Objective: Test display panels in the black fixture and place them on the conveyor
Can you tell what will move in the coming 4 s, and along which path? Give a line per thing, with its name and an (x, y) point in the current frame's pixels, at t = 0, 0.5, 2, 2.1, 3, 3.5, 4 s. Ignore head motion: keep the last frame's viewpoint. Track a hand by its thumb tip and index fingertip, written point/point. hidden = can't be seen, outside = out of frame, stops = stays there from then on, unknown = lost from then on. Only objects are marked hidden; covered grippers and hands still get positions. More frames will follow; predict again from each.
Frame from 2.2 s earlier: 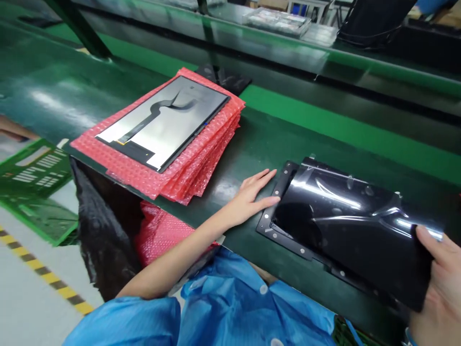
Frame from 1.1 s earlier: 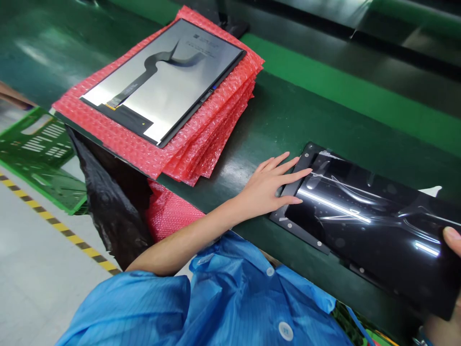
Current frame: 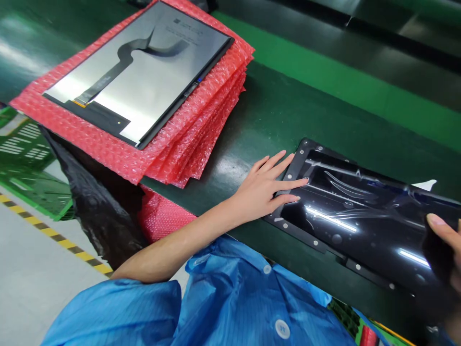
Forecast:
black glossy display panel: (378, 231) (357, 211) outside outside outside outside outside
thin black plastic bezel: hidden outside outside outside outside outside (447, 49)
left hand: (296, 198)/(306, 183) (351, 240)/(363, 218) (371, 128)/(338, 144) (383, 127)/(338, 148) (390, 137)/(338, 154) (312, 68)/(290, 91) (330, 105)/(318, 123)
right hand: (423, 221)/(421, 233) (414, 195)/(425, 214) outside/(446, 200) outside/(446, 201) outside/(436, 201) (348, 39)/(337, 58) (370, 94)/(379, 93)

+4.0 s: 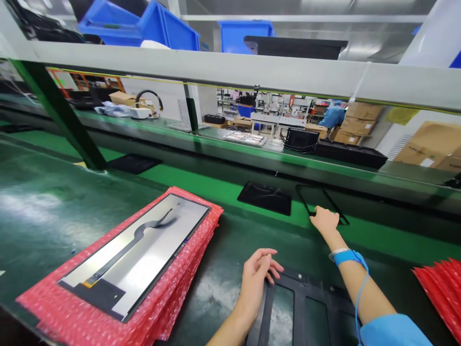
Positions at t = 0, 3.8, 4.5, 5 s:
black glossy display panel: (138, 252) outside outside (281, 312)
thin black plastic bezel: (322, 205) outside stops
left hand: (274, 251)/(276, 254) outside outside/(275, 338) (280, 334)/(265, 304)
right hand: (308, 214)/(313, 212) outside outside outside

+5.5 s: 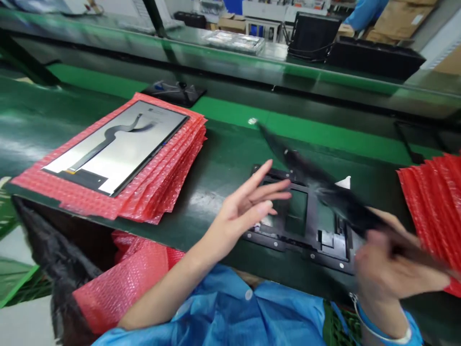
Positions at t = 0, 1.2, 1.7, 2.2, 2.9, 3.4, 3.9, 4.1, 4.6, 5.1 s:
black glossy display panel: (346, 204) (316, 220) (319, 219) (303, 215) (291, 212) (296, 207) (302, 207) (292, 182) (301, 175) (293, 149)
left hand: (272, 200)/(272, 165) (257, 223)/(262, 194) (256, 223)/(263, 202) (261, 214)/(264, 201) (337, 248)/(340, 233) (320, 186)/(318, 175) (277, 157)/(264, 171) (257, 142)/(251, 157) (263, 144)/(260, 157) (257, 153)/(257, 153)
right hand: (362, 220)/(361, 216) (337, 211)/(347, 206) (340, 206)/(348, 200) (349, 193)/(361, 212) (334, 192)/(354, 203) (355, 181)/(355, 201) (364, 179)/(353, 196) (350, 196)/(340, 199) (358, 187)/(346, 198) (335, 156)/(337, 164)

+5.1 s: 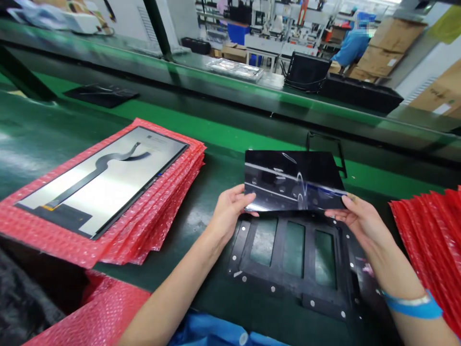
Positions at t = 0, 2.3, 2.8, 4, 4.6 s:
black glossy display panel: (294, 183) (197, 135) stops
black glossy display panel: (104, 180) (104, 180) (132, 175) outside (250, 290)
pink bubble wrap sleeve: (97, 317) (115, 341) (118, 309) stops
left hand: (261, 194)/(259, 189) (94, 312)/(84, 309) (111, 181)/(87, 169) outside (226, 304)/(217, 269)
right hand: (336, 196)/(337, 200) (342, 307)/(323, 282) (342, 322)/(329, 285) (318, 300)/(308, 296) (312, 285)/(307, 283)

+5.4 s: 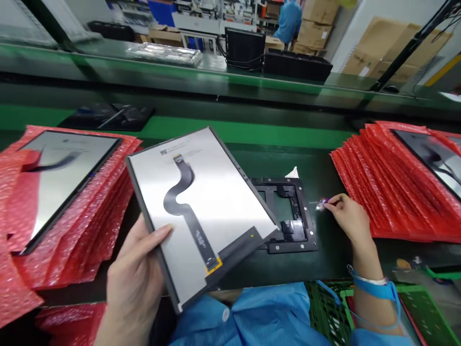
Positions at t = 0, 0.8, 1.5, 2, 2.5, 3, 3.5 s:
black glossy display panel: (202, 213) (295, 195) (281, 218) (284, 223) (293, 218) (273, 220) (260, 217)
left hand: (178, 222)/(171, 196) (185, 204)/(184, 185) (222, 232)/(212, 194) (221, 231)/(223, 205) (224, 232)/(227, 209) (221, 232)/(224, 210) (293, 263)/(300, 235)
right hand: (327, 201)/(334, 206) (314, 189)/(316, 188) (293, 203)/(289, 195) (292, 201)/(288, 192) (308, 199)/(316, 189) unknown

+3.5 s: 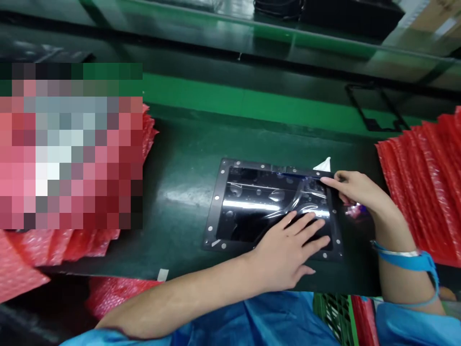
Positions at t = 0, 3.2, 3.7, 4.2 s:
black glossy display panel: (274, 207) (250, 138) hidden hidden
left hand: (313, 271)/(324, 241) (229, 175)/(242, 178) unknown

